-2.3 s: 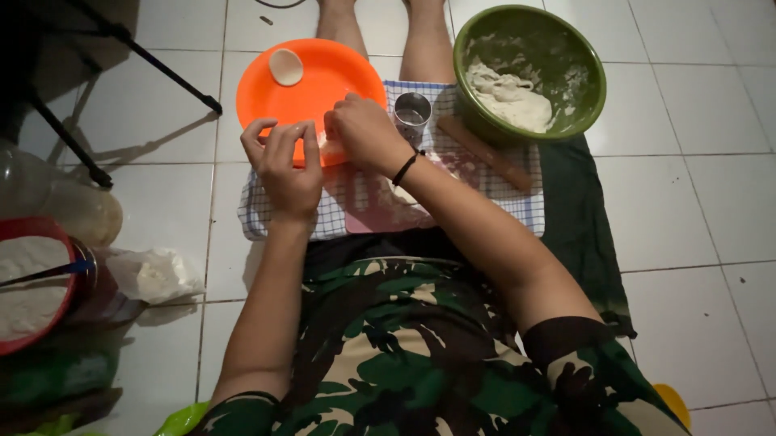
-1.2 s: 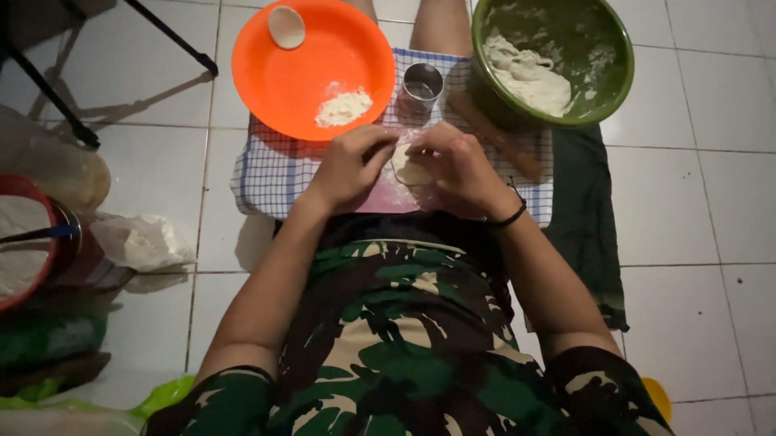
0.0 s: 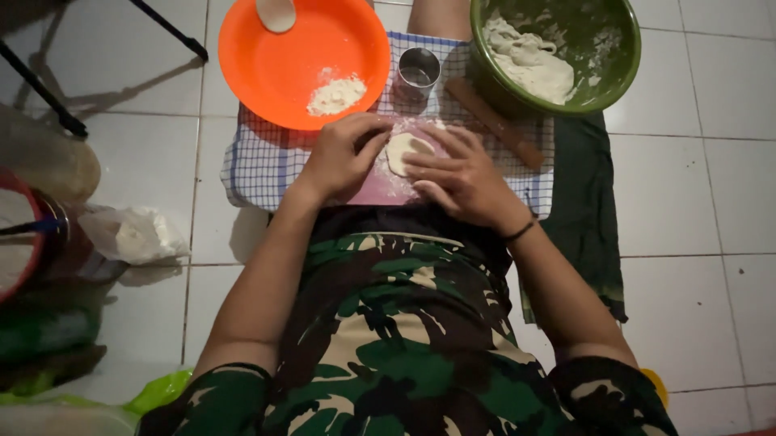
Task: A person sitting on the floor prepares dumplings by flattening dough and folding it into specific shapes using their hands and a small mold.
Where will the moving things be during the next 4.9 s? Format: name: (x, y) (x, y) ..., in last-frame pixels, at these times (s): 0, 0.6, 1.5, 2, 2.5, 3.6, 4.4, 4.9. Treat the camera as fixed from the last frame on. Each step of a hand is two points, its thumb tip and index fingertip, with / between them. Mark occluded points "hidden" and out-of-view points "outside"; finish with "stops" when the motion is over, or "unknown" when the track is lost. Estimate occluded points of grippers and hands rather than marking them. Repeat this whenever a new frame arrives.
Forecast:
small flat piece of dough: (407, 154) (409, 153) (408, 155) (412, 158) (426, 122) (421, 155) stops
left hand: (385, 136)/(390, 122) (386, 139)/(391, 125) (389, 141)/(391, 126) (409, 175)/(418, 122) (403, 135)/(410, 118) (397, 171)/(409, 155) (416, 178)/(419, 162) (426, 189)/(431, 170)
right hand: (421, 185)/(411, 174) (414, 187)/(403, 174) (432, 167)/(429, 154) (425, 167)/(431, 146) (444, 142)/(443, 127) (396, 82)/(408, 78) (501, 140)/(503, 118) (506, 150)/(513, 144)

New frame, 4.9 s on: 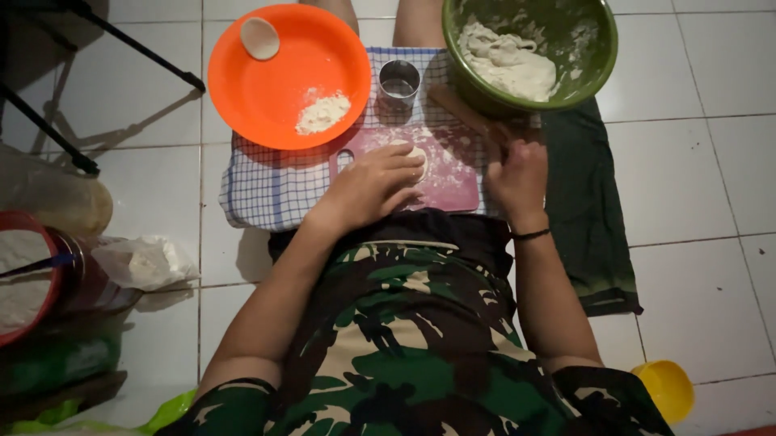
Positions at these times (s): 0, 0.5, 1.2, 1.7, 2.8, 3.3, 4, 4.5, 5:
wooden rolling pin: (475, 121) (476, 128) (456, 128) (453, 131) (409, 161) (404, 148) (402, 151) (403, 170) (404, 180)
left hand: (415, 194)/(418, 174) (418, 190)/(421, 165) (380, 208)/(385, 181) (373, 210)/(378, 189) (391, 167)/(384, 160) (387, 132)/(384, 132) (391, 142)/(382, 140) (388, 171)/(386, 166) (390, 183)/(384, 178)
right hand: (495, 148)/(502, 142) (494, 156)/(504, 143) (481, 156)/(489, 140) (478, 157)/(485, 141) (428, 170)/(427, 159) (430, 136)/(423, 130) (425, 142)/(421, 136) (423, 175)/(428, 166) (425, 185)/(423, 171)

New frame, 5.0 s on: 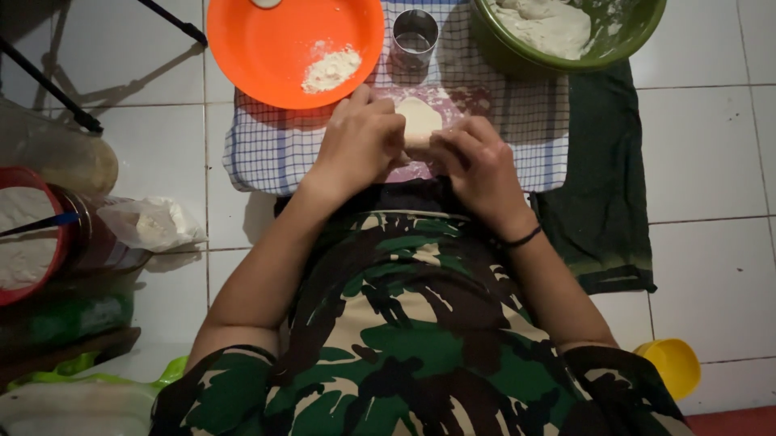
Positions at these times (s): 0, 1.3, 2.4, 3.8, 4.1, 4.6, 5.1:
wooden rolling pin: (417, 144) (421, 108) (421, 154) (498, 80) (496, 79) (493, 79) (497, 87)
left hand: (401, 149)/(394, 144) (407, 73)/(401, 68) (406, 148)/(398, 137) (422, 121)/(420, 100) (427, 117)/(426, 107) (428, 116)/(439, 86) (411, 153)/(411, 128)
right hand: (438, 152)/(437, 136) (449, 93)/(449, 91) (437, 159)/(445, 148) (497, 104)/(508, 83) (497, 102)/(507, 81) (498, 105)/(508, 82) (445, 151)/(449, 138)

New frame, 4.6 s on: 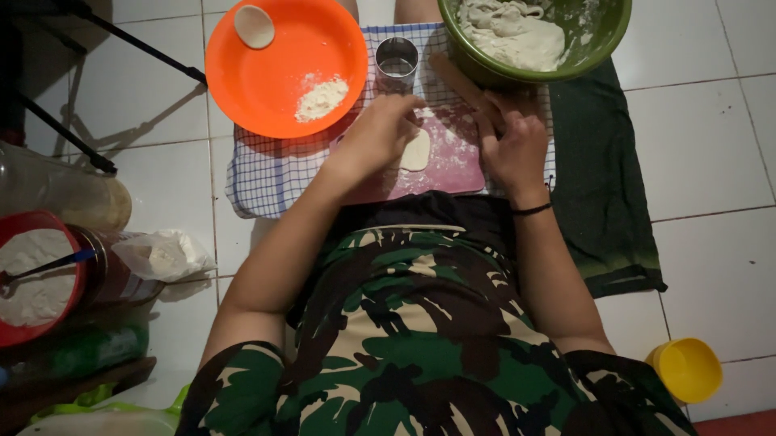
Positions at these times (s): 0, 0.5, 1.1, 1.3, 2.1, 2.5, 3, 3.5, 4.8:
small flat piece of dough: (415, 148) (409, 145) (405, 140) (404, 140) (404, 113) (403, 121) (405, 114) (402, 109) (396, 153)
wooden rolling pin: (470, 93) (473, 100) (473, 100) (473, 100) (473, 100) (473, 100) (473, 100) (473, 100) (410, 158)
left hand: (414, 132)/(423, 104) (400, 168)/(398, 145) (398, 162)/(395, 152) (400, 172)/(395, 150) (391, 118)/(391, 103) (394, 104)/(394, 95) (393, 120)/(399, 101) (386, 121)/(384, 109) (394, 167)/(394, 149)
right hand: (479, 117)/(487, 94) (432, 164)/(434, 151) (416, 177)/(416, 157) (415, 163)/(418, 149) (423, 117)/(421, 105) (425, 112)/(419, 109) (408, 124)/(406, 103) (420, 106)/(415, 97) (436, 169)/(427, 147)

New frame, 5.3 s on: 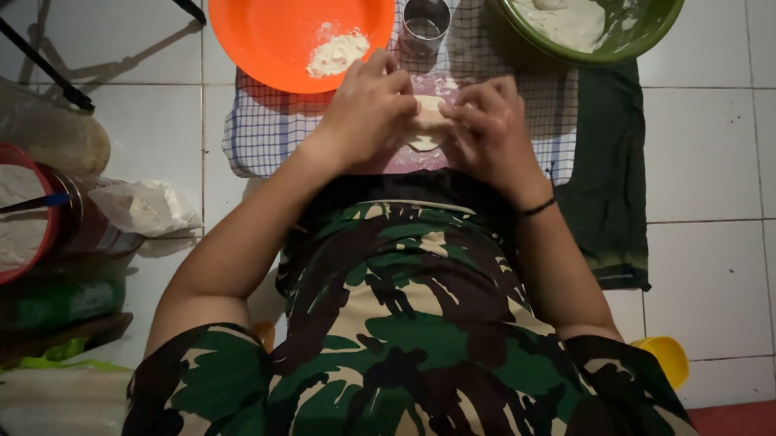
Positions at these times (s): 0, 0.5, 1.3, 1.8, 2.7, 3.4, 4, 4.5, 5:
wooden rolling pin: (428, 117) (426, 102) (428, 132) (427, 150) (505, 69) (518, 85) stops
round metal cutter mold: hidden hidden hidden hidden (424, 24) (434, 102) (429, 116) stops
left hand: (412, 127)/(408, 113) (418, 88)/(407, 84) (416, 142)/(405, 131) (413, 140)/(413, 130) (415, 48)/(412, 30) (416, 125)/(421, 90) (404, 122)/(413, 103) (406, 117)/(414, 101) (420, 93)/(420, 85)
right hand: (448, 128)/(443, 109) (445, 85)/(448, 82) (451, 142)/(452, 131) (451, 156)/(449, 143) (503, 85)/(504, 71) (448, 127)/(455, 100) (448, 134)/(455, 114) (450, 132)/(455, 113) (451, 102)/(452, 83)

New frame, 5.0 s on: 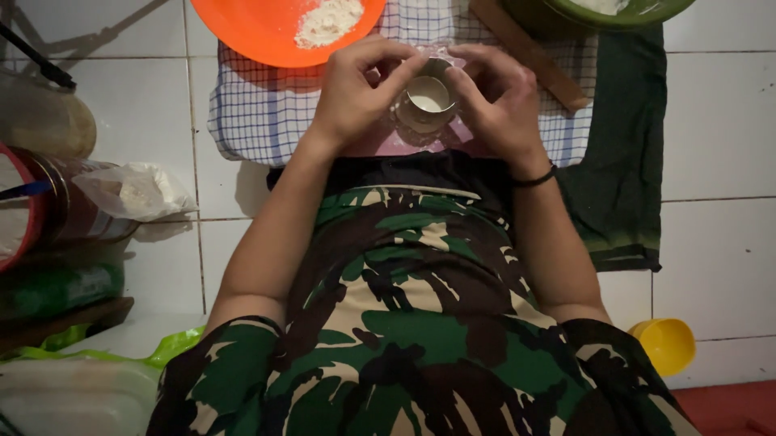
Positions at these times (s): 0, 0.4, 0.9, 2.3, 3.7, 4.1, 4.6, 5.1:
left hand: (418, 66)/(417, 56) (417, 68)/(418, 60) (415, 65)/(417, 63) (423, 65)/(422, 66) (426, 62)/(422, 65) (417, 65)/(407, 71) (414, 72)/(404, 78) (416, 71)/(408, 77)
right hand: (452, 76)/(454, 54) (474, 60)/(462, 56) (456, 76)/(471, 75) (448, 73)/(449, 65) (448, 75)/(451, 72) (438, 70)/(443, 62) (431, 68)/(428, 58) (436, 66)/(429, 61)

